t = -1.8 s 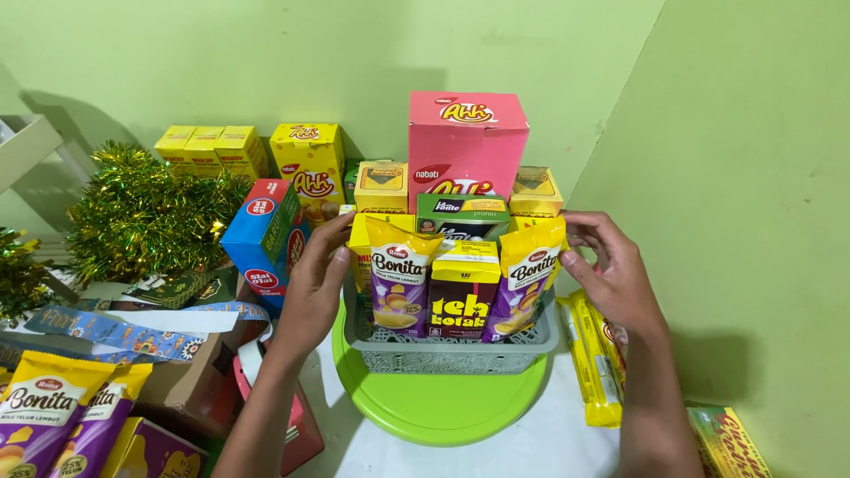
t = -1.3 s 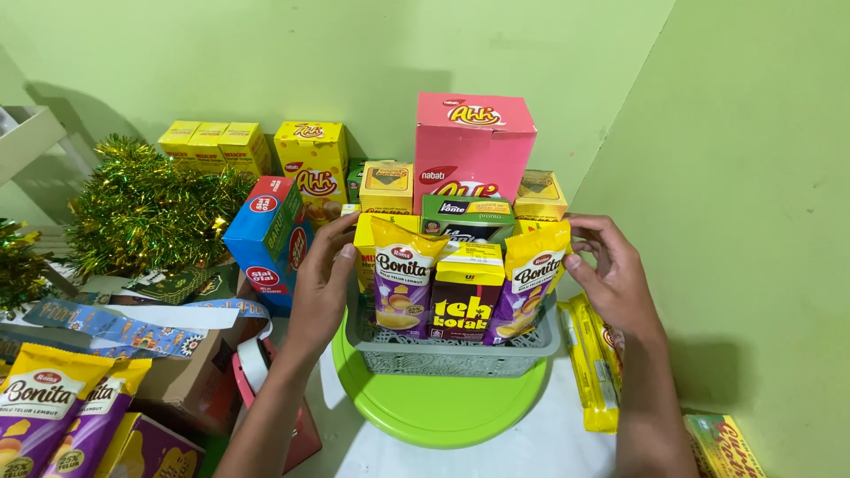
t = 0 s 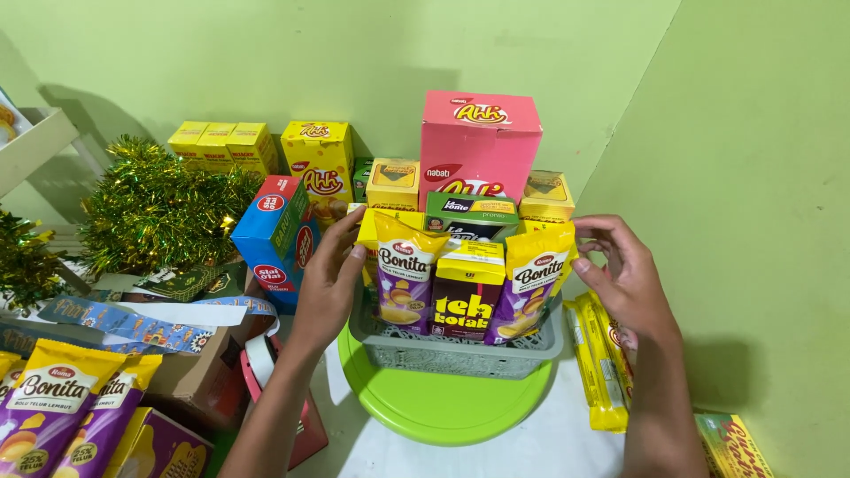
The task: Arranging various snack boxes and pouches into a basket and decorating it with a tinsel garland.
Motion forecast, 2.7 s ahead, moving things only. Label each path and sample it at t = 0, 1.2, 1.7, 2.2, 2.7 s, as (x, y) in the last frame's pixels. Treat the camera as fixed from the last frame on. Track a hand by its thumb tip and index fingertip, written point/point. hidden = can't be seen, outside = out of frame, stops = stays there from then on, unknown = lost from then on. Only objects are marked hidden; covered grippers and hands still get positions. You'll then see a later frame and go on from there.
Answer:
round green turntable: (446, 384) (448, 378) (450, 385) (447, 388) (417, 384)
left hand: (361, 250)/(366, 208) (342, 246)/(340, 215) (353, 249)/(356, 222) (379, 283)/(392, 253) (373, 308)/(375, 289)
right hand: (574, 262)/(574, 220) (554, 363)/(538, 310) (504, 414)/(488, 324) (519, 416)/(489, 326) (549, 404)/(536, 307)

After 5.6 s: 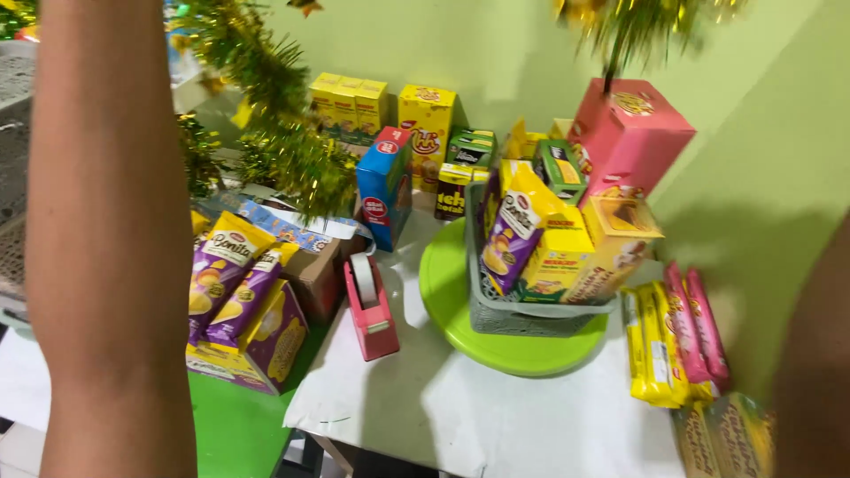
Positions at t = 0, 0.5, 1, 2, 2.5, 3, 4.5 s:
green and gold tinsel garland: hidden (462, 201) (421, 259) (505, 292) (529, 261) (606, 42) (654, 165)

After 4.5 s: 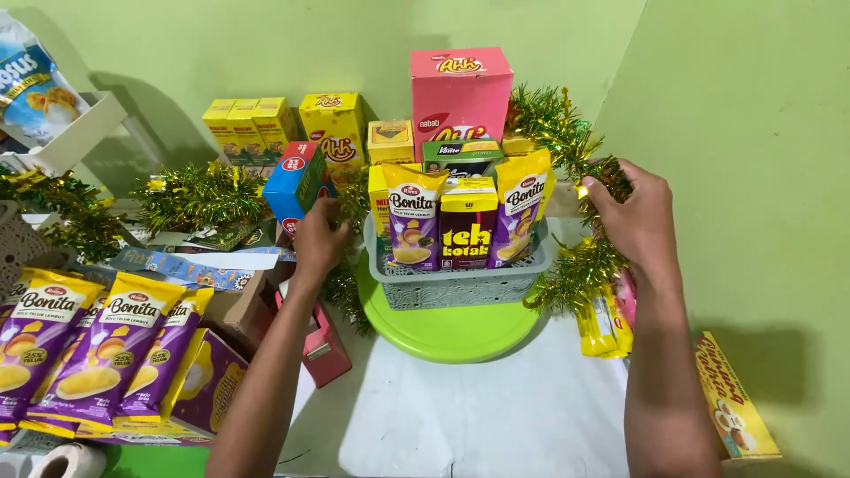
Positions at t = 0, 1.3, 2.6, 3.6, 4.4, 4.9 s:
green and gold tinsel garland: (551, 126) (546, 165) (551, 211) (557, 236) (563, 262) (478, 327)
left hand: (351, 221)/(336, 201) (360, 244)/(333, 207) (377, 293)/(333, 263) (412, 347)/(395, 337) (416, 333)/(410, 326) (453, 323)/(431, 340)
right hand: (605, 182)/(612, 162) (594, 260)/(596, 263) (532, 312)/(574, 304) (534, 321)/(543, 329) (538, 301)/(558, 323) (515, 334)/(535, 342)

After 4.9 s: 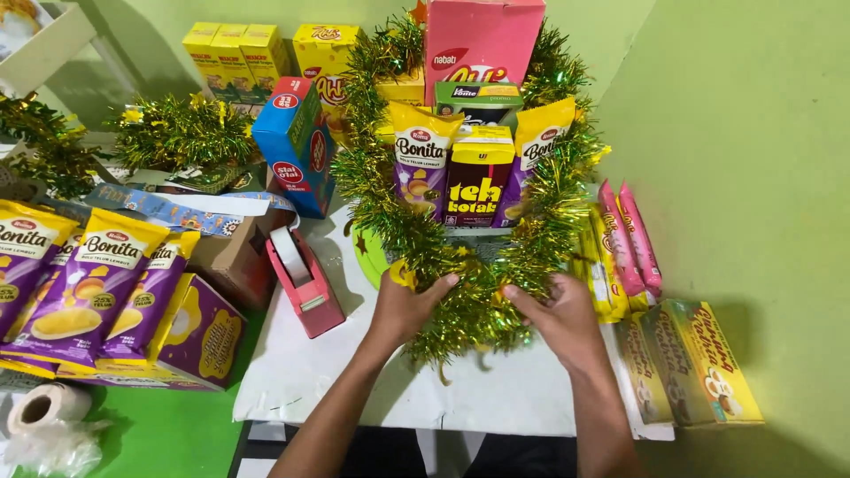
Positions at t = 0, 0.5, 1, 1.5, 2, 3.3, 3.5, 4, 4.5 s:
green and gold tinsel garland: (478, 285) (469, 271) (472, 275) (470, 271) (472, 264) (469, 271) (470, 273) (470, 269) (483, 263)
left hand: (452, 280)/(428, 296) (471, 313)/(446, 275) (401, 302)/(379, 263) (366, 92)/(351, 79) (367, 77)/(357, 65) (434, 261)/(440, 263) (438, 257)/(443, 259) (468, 273)/(466, 258) (456, 262)/(462, 265)
right hand: (516, 294)/(535, 303) (491, 283)/(524, 300) (597, 241)/(616, 206) (559, 69)/(568, 54) (579, 52)/(578, 49) (522, 266)/(507, 267) (523, 268)/(507, 269) (489, 272)/(477, 273) (488, 303)/(505, 290)

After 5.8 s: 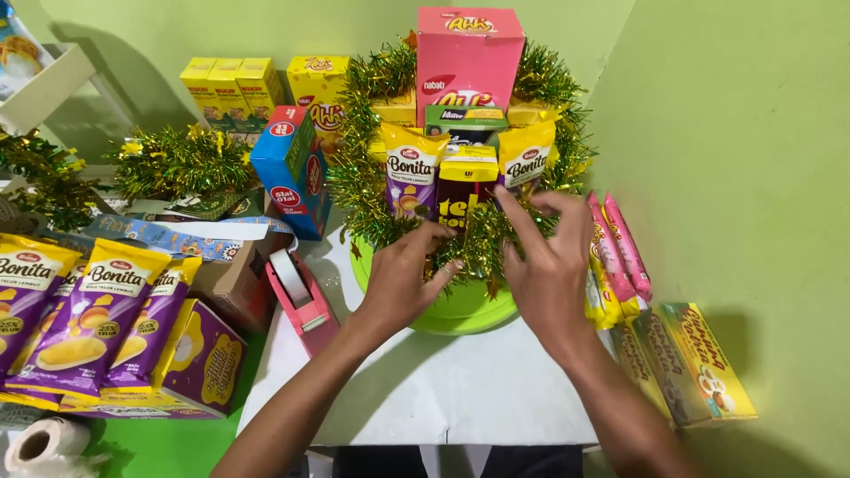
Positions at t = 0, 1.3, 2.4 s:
left hand: (456, 265)/(453, 238) (448, 257)/(456, 240) (390, 254)/(402, 257)
right hand: (519, 234)/(504, 203) (515, 274)/(530, 257) (536, 291)/(537, 282)

